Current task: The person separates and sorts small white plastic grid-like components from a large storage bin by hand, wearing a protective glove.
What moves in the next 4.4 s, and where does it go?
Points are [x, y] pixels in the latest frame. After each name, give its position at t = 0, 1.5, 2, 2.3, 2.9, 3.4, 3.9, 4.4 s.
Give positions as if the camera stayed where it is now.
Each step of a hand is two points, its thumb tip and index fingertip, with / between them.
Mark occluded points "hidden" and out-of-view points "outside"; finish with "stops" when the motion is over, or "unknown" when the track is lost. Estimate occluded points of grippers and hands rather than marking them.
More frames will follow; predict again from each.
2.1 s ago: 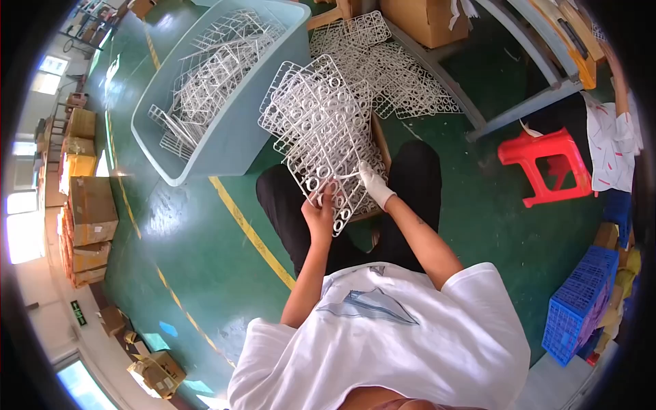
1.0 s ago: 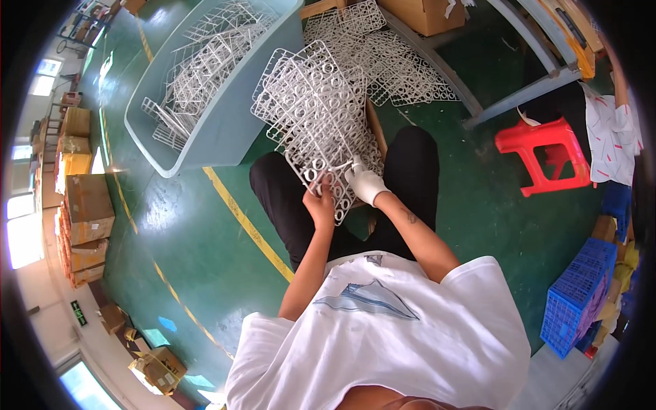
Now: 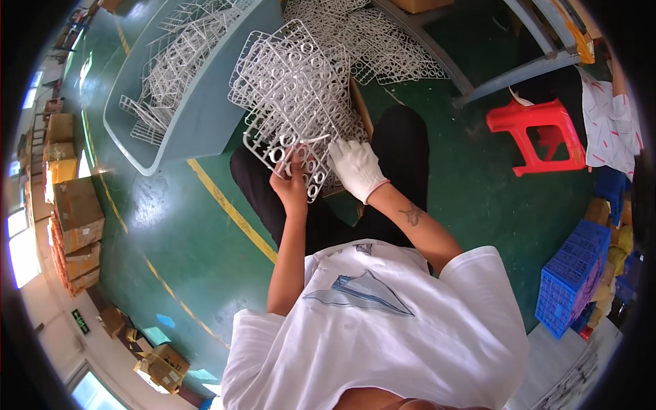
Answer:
white plastic ring sprue grid: [290, 147] [273, 145] [272, 147] [281, 149] [288, 143] [302, 153] [295, 137] [314, 134]
left hand: [297, 154]/[296, 146] [270, 159]/[273, 149] [247, 159]/[267, 148] [259, 156]/[279, 148] [264, 153]/[279, 147] [283, 155]/[294, 151] [279, 150]/[292, 146] [305, 157]/[309, 153]
right hand: [334, 161]/[336, 146] [321, 162]/[324, 159] [332, 152]/[334, 147] [322, 193]/[326, 189] [337, 194]/[337, 204] [313, 180]/[321, 189] [308, 190]/[308, 183] [316, 186]/[334, 196]

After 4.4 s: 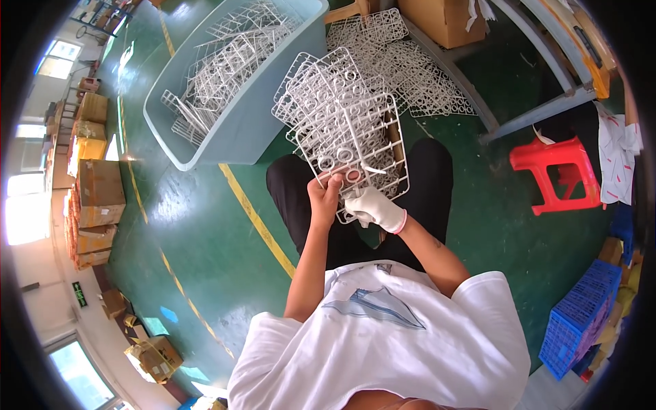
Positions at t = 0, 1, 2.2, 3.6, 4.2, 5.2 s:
white plastic ring sprue grid: [351, 154] [319, 154] [345, 174] [332, 172] [339, 177] [179, 108]
left hand: [340, 174]/[344, 171] [295, 159]/[309, 153] [301, 155]/[314, 142] [292, 163]/[298, 150] [314, 165]/[322, 156] [142, 150]/[138, 138]
right hand: [348, 202]/[363, 213] [349, 228]/[353, 239] [347, 203]/[351, 214] [332, 200]/[337, 212] [333, 181]/[335, 178] [383, 198]/[384, 208]

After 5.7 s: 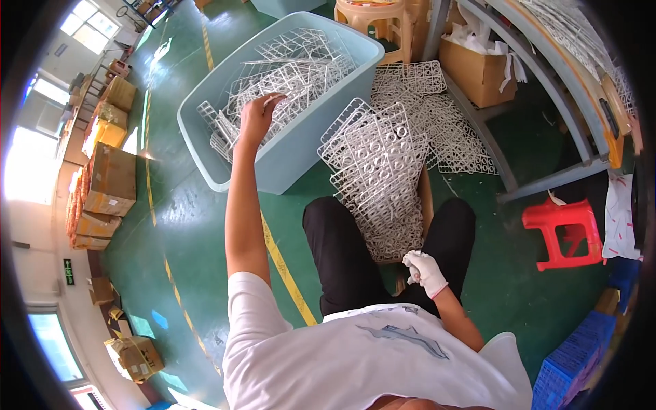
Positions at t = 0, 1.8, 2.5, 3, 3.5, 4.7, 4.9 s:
white plastic ring sprue grid: [374, 159] [381, 170] [407, 204] [396, 220] [382, 217] [374, 218] [375, 223]
left hand: [276, 99]/[281, 93] [368, 215]/[363, 196] [373, 210]/[376, 204] [362, 221]/[364, 205] [372, 237]/[374, 223] [356, 246]/[360, 231] [347, 244]/[354, 233]
right hand: [409, 254]/[408, 263] [430, 240]/[409, 241] [443, 208]/[453, 193] [421, 212]/[415, 215] [395, 240]/[397, 236] [409, 241]/[417, 259] [415, 260]/[429, 274]

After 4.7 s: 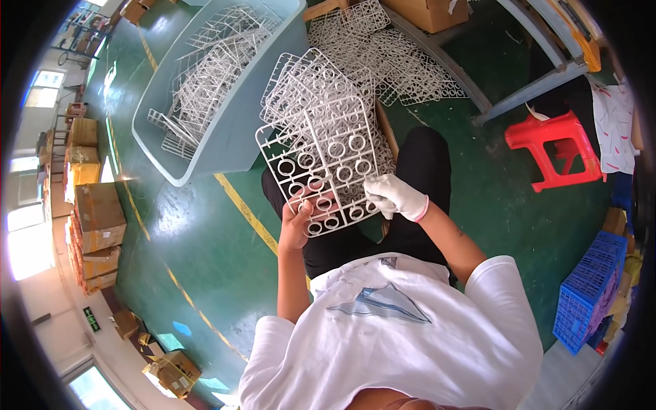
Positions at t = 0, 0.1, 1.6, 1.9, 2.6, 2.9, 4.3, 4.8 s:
white plastic ring sprue grid: [318, 166] [323, 170] [305, 162] [302, 170] [310, 170] [322, 173] [334, 190] [323, 183]
stack of white plastic rings: hidden hidden [366, 196] [366, 157] [365, 164] [353, 169] [363, 175] [363, 150]
left hand: [309, 200]/[315, 184] [303, 200]/[311, 187] [299, 190]/[304, 175] [296, 195]/[301, 181] [302, 200]/[307, 188] [316, 200]/[320, 187] [318, 218]/[328, 207] [320, 212]/[323, 196]
right hand: [367, 182]/[380, 199] [376, 200]/[396, 212] [366, 194]/[387, 212] [355, 168]/[355, 164] [353, 171]/[351, 182] [339, 177]/[340, 180] [356, 189]/[362, 187] [355, 162]/[352, 149]

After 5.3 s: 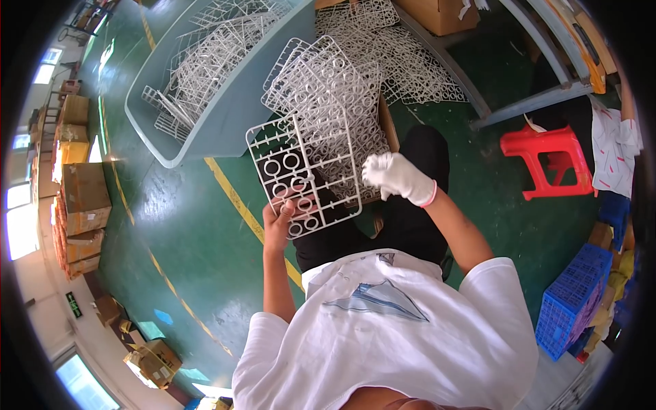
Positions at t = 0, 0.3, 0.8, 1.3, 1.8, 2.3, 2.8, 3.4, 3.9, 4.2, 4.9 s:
white plastic ring sprue grid: [304, 172] [322, 154] [354, 143] [362, 151] [360, 150] [395, 171] [387, 173] [362, 165] [335, 155] [340, 155] [333, 156]
stack of white plastic rings: [373, 167] [348, 180] [343, 183] [348, 175] [344, 174] hidden hidden hidden hidden hidden hidden
left hand: [293, 200]/[299, 188] [320, 182]/[320, 162] [367, 192]/[354, 165] [364, 182]/[359, 162] [360, 175]/[355, 159] [358, 179]/[382, 181] [368, 186]/[378, 180] [333, 177]/[342, 172] [308, 165]/[320, 156] [314, 162]/[326, 156] [312, 159]/[320, 155]
right hand: [366, 164]/[371, 176] [370, 166]/[348, 187] [366, 172]/[347, 183] [382, 173]/[353, 172] [386, 173]/[357, 175] [428, 156]/[419, 147] [390, 151]/[396, 138] [408, 154]/[401, 149] [385, 184]/[384, 179] [363, 205]/[367, 205] [349, 219]/[355, 220]

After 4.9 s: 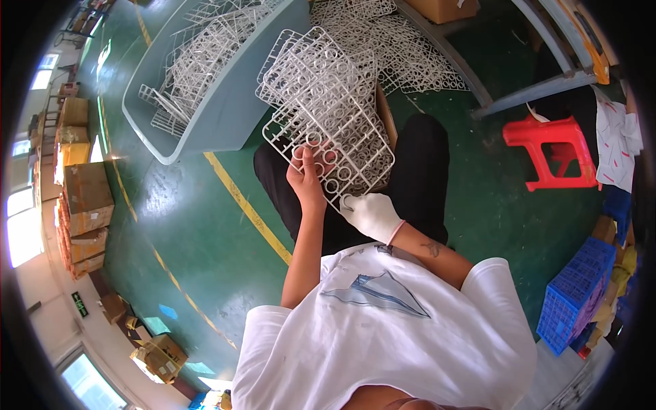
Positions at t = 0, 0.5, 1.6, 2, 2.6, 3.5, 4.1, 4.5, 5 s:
white plastic ring sprue grid: [328, 147] [329, 147] [331, 142] [321, 145] [346, 167] [352, 151] [356, 151] [362, 149] [340, 151]
left hand: [306, 149]/[315, 146] [301, 152]/[312, 148] [309, 151]/[320, 148] [292, 150]/[305, 148] [312, 154]/[323, 154] [310, 150]/[324, 150] [321, 147]/[334, 149] [325, 153]/[340, 154] [306, 152]/[316, 149]
right hand: [345, 210]/[351, 211] [349, 192]/[353, 201] [334, 195]/[339, 198] [345, 191]/[349, 202] [334, 173]/[338, 172] [331, 170]/[333, 157] [329, 170]/[330, 168] [340, 174]/[334, 171] [341, 175]/[340, 180]

